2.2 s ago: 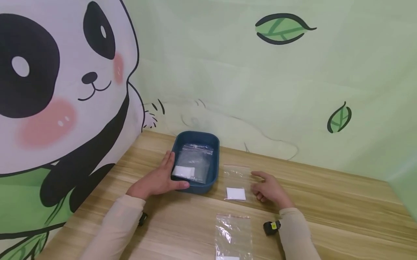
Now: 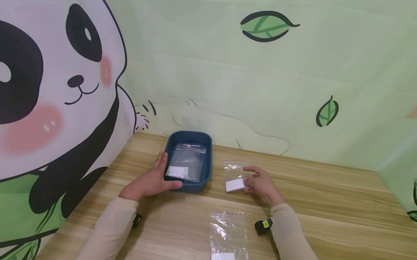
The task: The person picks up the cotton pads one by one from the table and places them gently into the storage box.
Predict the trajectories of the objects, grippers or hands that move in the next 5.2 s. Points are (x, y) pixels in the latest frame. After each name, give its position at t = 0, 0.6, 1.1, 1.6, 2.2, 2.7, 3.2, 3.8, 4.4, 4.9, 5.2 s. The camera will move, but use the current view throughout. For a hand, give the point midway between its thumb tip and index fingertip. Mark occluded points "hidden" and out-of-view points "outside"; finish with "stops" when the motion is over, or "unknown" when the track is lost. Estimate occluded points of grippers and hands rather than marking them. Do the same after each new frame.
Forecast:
clear zip bag with white cotton pad: (236, 177) (235, 179) (238, 180) (239, 179) (232, 165) (220, 159) (208, 154) (192, 156) (181, 159) stops
right hand: (239, 172) (236, 174) (237, 175) (238, 175) (237, 158) (228, 151) (216, 148) (201, 149) (188, 153) (186, 153) (189, 151)

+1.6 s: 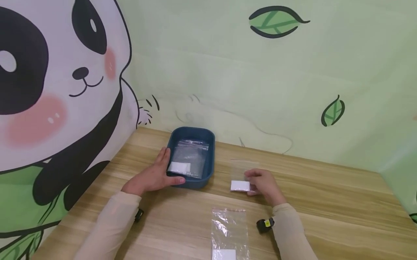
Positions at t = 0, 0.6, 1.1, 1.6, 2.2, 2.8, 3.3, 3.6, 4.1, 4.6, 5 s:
clear zip bag with white cotton pad: (242, 177) (237, 162) (226, 157) (214, 151) (198, 153) (185, 155) (184, 158) stops
right hand: (241, 173) (240, 156) (231, 148) (219, 145) (204, 146) (191, 149) (189, 150) (192, 148) (192, 147) (191, 147) (193, 144)

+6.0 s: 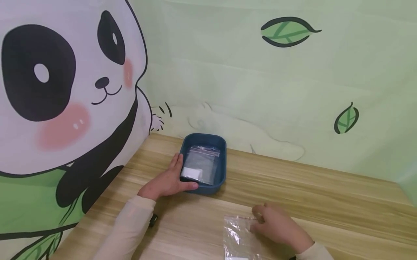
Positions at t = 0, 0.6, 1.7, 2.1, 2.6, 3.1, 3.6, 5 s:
clear zip bag with white cotton pad: (241, 239) (250, 239) (264, 220) (265, 214) (257, 213) (252, 204) (246, 194) (208, 155)
right hand: (245, 212) (246, 213) (253, 203) (253, 202) (251, 197) (253, 185) (249, 175) (220, 146)

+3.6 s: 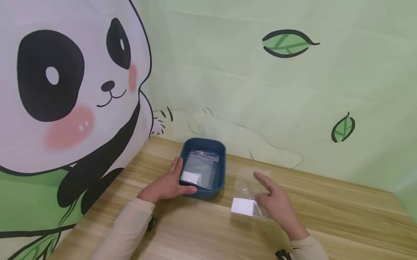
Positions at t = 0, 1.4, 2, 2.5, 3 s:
clear zip bag with white cotton pad: (249, 196) (214, 160) (204, 162) (199, 165) (196, 168)
right hand: (248, 179) (220, 150) (212, 152) (205, 154) (203, 155)

